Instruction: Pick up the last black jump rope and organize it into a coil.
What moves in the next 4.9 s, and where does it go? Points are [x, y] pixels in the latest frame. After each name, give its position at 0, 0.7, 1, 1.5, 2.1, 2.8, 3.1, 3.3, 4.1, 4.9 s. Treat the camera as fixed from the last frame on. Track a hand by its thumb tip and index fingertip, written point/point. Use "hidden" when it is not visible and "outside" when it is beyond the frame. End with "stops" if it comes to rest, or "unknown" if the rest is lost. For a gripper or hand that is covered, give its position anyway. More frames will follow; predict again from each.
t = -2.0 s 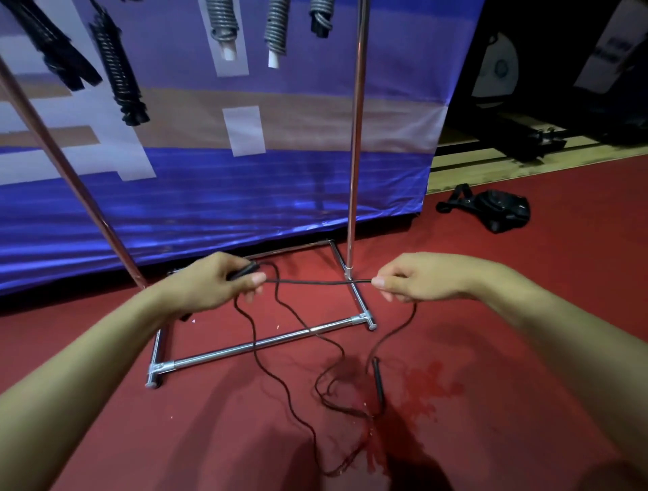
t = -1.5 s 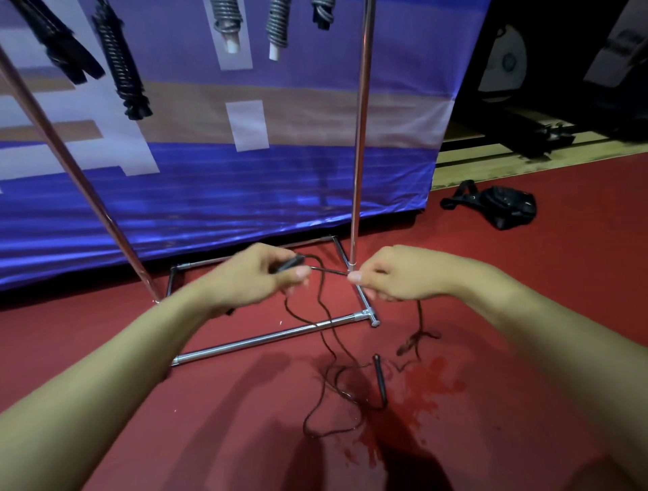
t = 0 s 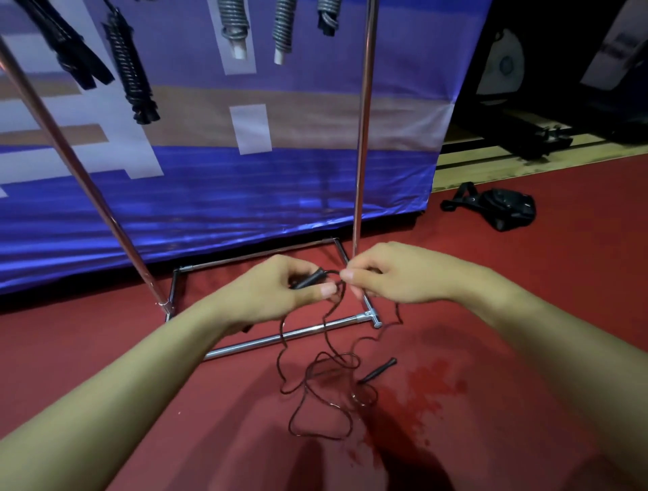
black jump rope: [316, 277] [311, 273] [291, 283] [299, 277] [273, 236] [298, 261] [247, 259] [301, 267] [264, 270] [326, 289]
left hand: [336, 288]/[322, 301] [330, 286]/[315, 305] [288, 281]/[280, 294] [325, 297]/[324, 295] [301, 243]/[305, 232] [320, 273]/[310, 285] [263, 269]/[267, 259] [320, 276]/[327, 260] [263, 242]/[268, 236] [343, 254]/[353, 260]
right hand: [340, 274]/[362, 297] [330, 293]/[356, 309] [366, 279]/[397, 294] [326, 276]/[344, 297] [325, 276]/[354, 300] [328, 271]/[352, 295] [369, 273]/[387, 297] [347, 262]/[359, 294] [370, 244]/[369, 258] [364, 176]/[359, 206]

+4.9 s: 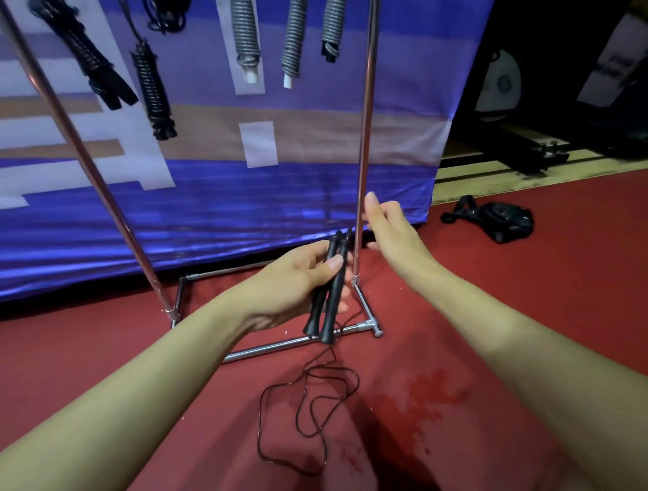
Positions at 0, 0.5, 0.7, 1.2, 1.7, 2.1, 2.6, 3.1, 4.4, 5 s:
black jump rope: [329, 292] [297, 261] [301, 254] [294, 231] [275, 242] [280, 238] [283, 234] [295, 235] [312, 264] [317, 275]
left hand: [345, 260]/[354, 265] [298, 223]/[309, 222] [295, 219]/[307, 217] [311, 223]/[335, 244] [288, 199]/[289, 215] [286, 195]/[289, 215] [283, 185]/[291, 219] [291, 190]/[306, 225] [309, 281]/[288, 246] [321, 299]/[302, 282]
right hand: [364, 188]/[360, 216] [312, 260]/[310, 254] [294, 278]/[291, 262] [297, 259]/[289, 268] [298, 270]/[304, 278] [323, 243]/[326, 262] [312, 231]/[312, 265] [319, 230]/[294, 243] [330, 244]/[348, 258] [334, 249]/[348, 281]

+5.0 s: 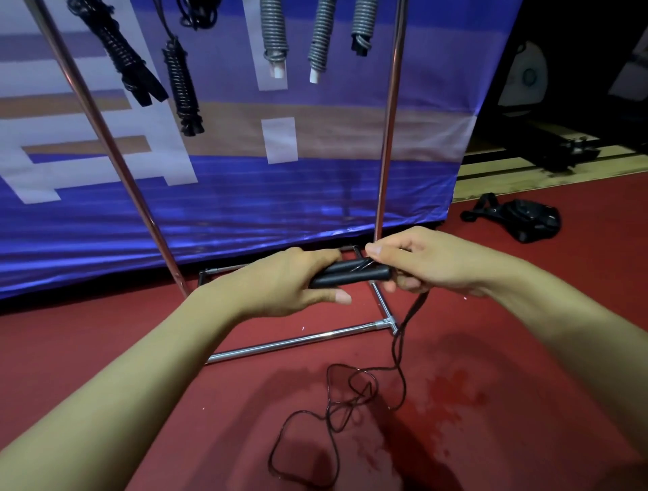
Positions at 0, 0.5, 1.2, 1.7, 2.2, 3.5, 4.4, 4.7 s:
black jump rope: [346, 272] [351, 284] [322, 231] [324, 262] [341, 302] [343, 309] [333, 306] [329, 303]
left hand: [349, 297]/[329, 279] [350, 301]/[328, 294] [314, 246]/[306, 251] [295, 271]/[294, 260] [328, 301]/[324, 290] [321, 298]/[324, 292] [325, 303]/[307, 302] [316, 301]/[313, 266]
right hand: [364, 246]/[378, 279] [367, 254]/[374, 285] [342, 263]/[336, 252] [349, 279]/[351, 255] [364, 293]/[347, 289] [352, 304]/[347, 321] [337, 298]/[336, 320] [335, 300]/[334, 320]

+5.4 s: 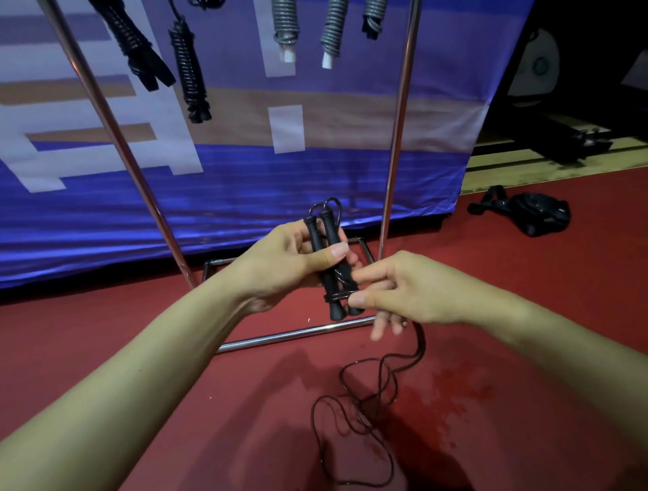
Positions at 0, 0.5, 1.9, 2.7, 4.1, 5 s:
black jump rope: [336, 277] [338, 270] [371, 214] [375, 226] [348, 223] [368, 232]
left hand: [345, 249]/[347, 242] [347, 243]/[349, 238] [365, 188]/[366, 181] [362, 227]/[352, 223] [337, 215]/[354, 220] [362, 235]/[376, 221]
right hand: [347, 299]/[346, 296] [371, 253]/[382, 279] [364, 231]/[364, 231] [376, 229]/[383, 231] [364, 244]/[374, 243] [401, 206]/[393, 227]

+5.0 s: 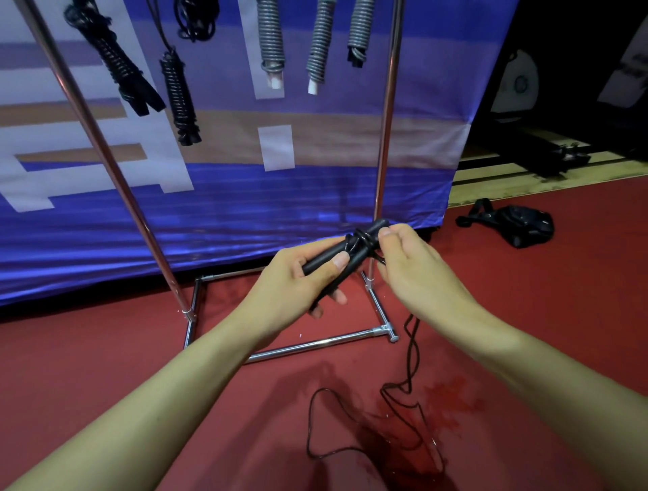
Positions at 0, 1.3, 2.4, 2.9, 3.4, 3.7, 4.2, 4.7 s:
black jump rope: [352, 253] [335, 248] [341, 260] [339, 258] [345, 250] [333, 255] [337, 258] [334, 306]
left hand: [346, 256]/[360, 242] [339, 260]/[335, 273] [342, 277]/[346, 252] [345, 273]/[347, 255] [352, 265]/[355, 225] [336, 264]/[338, 233] [337, 273]/[339, 265] [337, 317]/[344, 318]
right hand: [384, 227]/[377, 247] [360, 264]/[362, 272] [353, 249]/[352, 259] [359, 252]/[348, 226] [359, 243]/[348, 216] [352, 272]/[362, 263] [361, 269]/[361, 280] [355, 310]/[346, 307]

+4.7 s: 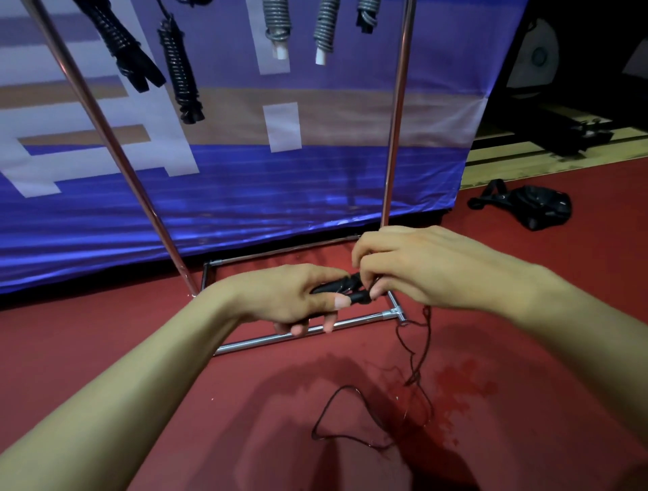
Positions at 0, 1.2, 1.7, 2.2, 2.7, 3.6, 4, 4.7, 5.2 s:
black jump rope: [346, 289] [359, 273] [341, 246] [349, 257] [354, 243] [380, 249] [378, 257] [377, 252] [377, 236]
left hand: [349, 300]/[356, 301] [350, 289]/[343, 293] [337, 263]/[340, 245] [349, 275]/[353, 258] [354, 250]/[365, 260] [376, 271]/[382, 229] [375, 276]/[386, 233] [366, 244]/[384, 253] [369, 258]/[371, 262]
right hand: [368, 293]/[358, 290] [370, 268]/[364, 281] [363, 274]/[363, 285] [353, 269]/[369, 275] [361, 272]/[375, 287] [386, 204]/[377, 263] [384, 229]/[378, 268] [390, 219]/[394, 240] [390, 201]/[370, 243]

